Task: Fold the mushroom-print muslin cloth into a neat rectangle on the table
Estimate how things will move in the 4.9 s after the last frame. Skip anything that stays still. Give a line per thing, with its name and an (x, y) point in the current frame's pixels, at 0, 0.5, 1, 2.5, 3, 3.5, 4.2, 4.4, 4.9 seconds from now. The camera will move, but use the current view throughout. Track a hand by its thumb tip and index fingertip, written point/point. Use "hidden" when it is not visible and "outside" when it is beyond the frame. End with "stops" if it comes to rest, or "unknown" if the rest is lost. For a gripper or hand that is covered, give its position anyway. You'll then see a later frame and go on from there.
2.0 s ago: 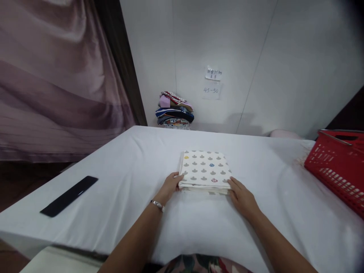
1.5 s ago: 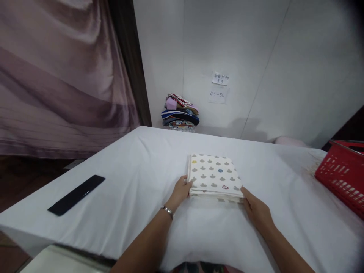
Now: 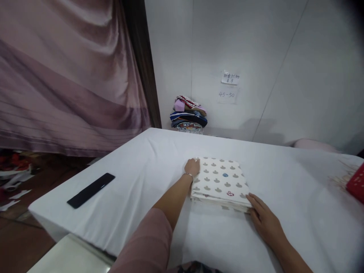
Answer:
folded white mushroom-print muslin cloth: (220, 181) (220, 180) (221, 181) (234, 194) (231, 194) (234, 191) (232, 140) (216, 176) (216, 183)
left hand: (198, 160)/(196, 162) (207, 166)/(203, 160) (201, 164)/(194, 160) (214, 175)/(212, 168) (213, 179)/(207, 175) (213, 180)/(209, 173) (200, 146)/(202, 142) (195, 193)/(202, 191) (200, 206)/(202, 196)
right hand: (252, 209)/(246, 196) (252, 209)/(245, 195) (260, 203)/(255, 193) (234, 193)/(232, 185) (237, 170)/(241, 163) (235, 161)/(231, 158) (252, 146)/(252, 135) (245, 197)/(240, 187) (250, 208)/(243, 198)

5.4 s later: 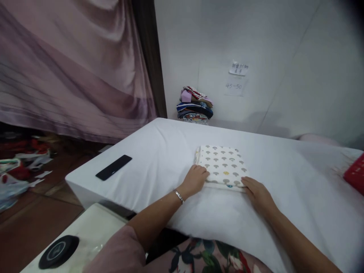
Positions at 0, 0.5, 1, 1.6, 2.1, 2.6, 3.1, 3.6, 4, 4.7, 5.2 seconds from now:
left hand: (203, 177)/(209, 177) (204, 175)/(205, 171) (205, 157)/(200, 157) (202, 154)/(198, 157) (198, 151)/(195, 152) unknown
right hand: (246, 187)/(239, 181) (230, 186)/(227, 176) (228, 188)/(225, 175) (229, 187)/(226, 176) (230, 188)/(226, 176) (230, 188)/(225, 176) (230, 189)/(226, 177) (220, 153)/(223, 147) (223, 155)/(225, 151) (222, 174)/(223, 166) (222, 173)/(222, 166)

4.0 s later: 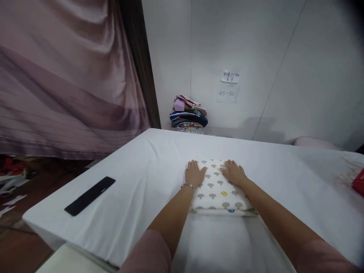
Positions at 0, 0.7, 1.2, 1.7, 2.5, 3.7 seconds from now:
left hand: (204, 167)/(197, 161) (204, 167)/(197, 161) (212, 190)/(204, 177) (211, 190)/(205, 178) (213, 196)/(207, 182) (211, 175)/(204, 165)
right hand: (222, 170)/(224, 164) (223, 195)/(223, 184) (223, 194)/(222, 184) (236, 208)/(234, 193) (222, 193)/(223, 179) (223, 172)/(224, 166)

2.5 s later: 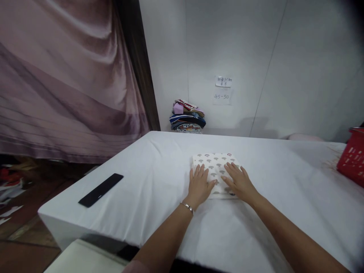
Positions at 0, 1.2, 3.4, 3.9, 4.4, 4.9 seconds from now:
left hand: (215, 182)/(209, 171) (212, 166)/(205, 159) (208, 164)/(201, 157) stops
right hand: (224, 178)/(223, 167) (223, 164)/(223, 159) unknown

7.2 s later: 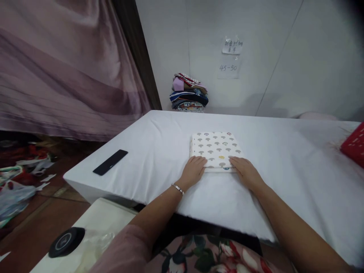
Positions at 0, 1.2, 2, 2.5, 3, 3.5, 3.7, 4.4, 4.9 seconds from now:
folded white mushroom-print muslin cloth: (216, 151) (200, 155) (200, 150) (204, 148) (205, 144) stops
left hand: (204, 168)/(209, 162) (192, 151)/(193, 152) (196, 147)/(194, 147) (191, 142)/(194, 142) (193, 136)/(195, 141) (196, 140)/(198, 139) (195, 138)/(194, 137) (195, 134)/(194, 133) (195, 134)/(193, 135)

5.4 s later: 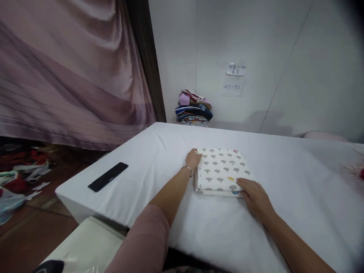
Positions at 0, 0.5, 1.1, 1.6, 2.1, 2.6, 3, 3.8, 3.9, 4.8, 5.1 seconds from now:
left hand: (201, 155)/(197, 150) (199, 161)/(194, 153) (201, 163)/(202, 155) (196, 162)/(197, 157) (198, 162)/(198, 160) (197, 163)/(198, 159) (199, 151)/(198, 152) (202, 151)/(199, 150) (203, 151)/(199, 149) (207, 150)/(206, 147) (215, 158)/(213, 152)
right hand: (245, 191)/(235, 184) (246, 193)/(236, 183) (204, 156)/(208, 153) (199, 154)/(200, 158) (202, 162)/(196, 160) (208, 190)/(205, 180) (204, 191)/(198, 183) (203, 189)/(198, 186) (204, 190)/(197, 185) (203, 196)/(193, 184) (203, 197)/(194, 183)

